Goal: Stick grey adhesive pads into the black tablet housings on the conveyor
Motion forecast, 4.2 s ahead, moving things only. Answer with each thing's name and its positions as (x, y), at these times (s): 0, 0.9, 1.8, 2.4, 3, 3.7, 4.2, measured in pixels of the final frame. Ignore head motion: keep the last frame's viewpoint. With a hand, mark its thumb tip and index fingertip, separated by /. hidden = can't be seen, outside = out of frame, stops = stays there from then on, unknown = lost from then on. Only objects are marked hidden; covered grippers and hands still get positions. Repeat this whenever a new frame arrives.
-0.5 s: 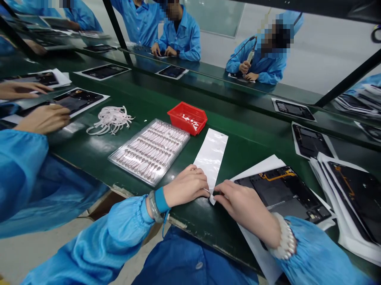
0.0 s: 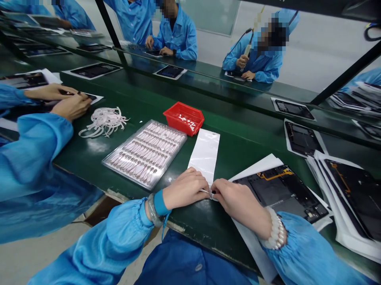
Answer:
small grey adhesive pad: (213, 195) (212, 193) (251, 201) (250, 201) (253, 200) stops
left hand: (210, 195)/(206, 193) (209, 198)/(208, 195) (240, 208)/(245, 205) (239, 210)/(247, 204) (245, 211)/(249, 203) (248, 213)/(250, 204) (249, 214)/(251, 202)
right hand: (217, 193)/(215, 194) (219, 198)/(217, 203) (254, 198)/(253, 206) (253, 198)/(253, 205) (266, 194)/(262, 196) (273, 193)/(269, 193) (273, 193)/(269, 194)

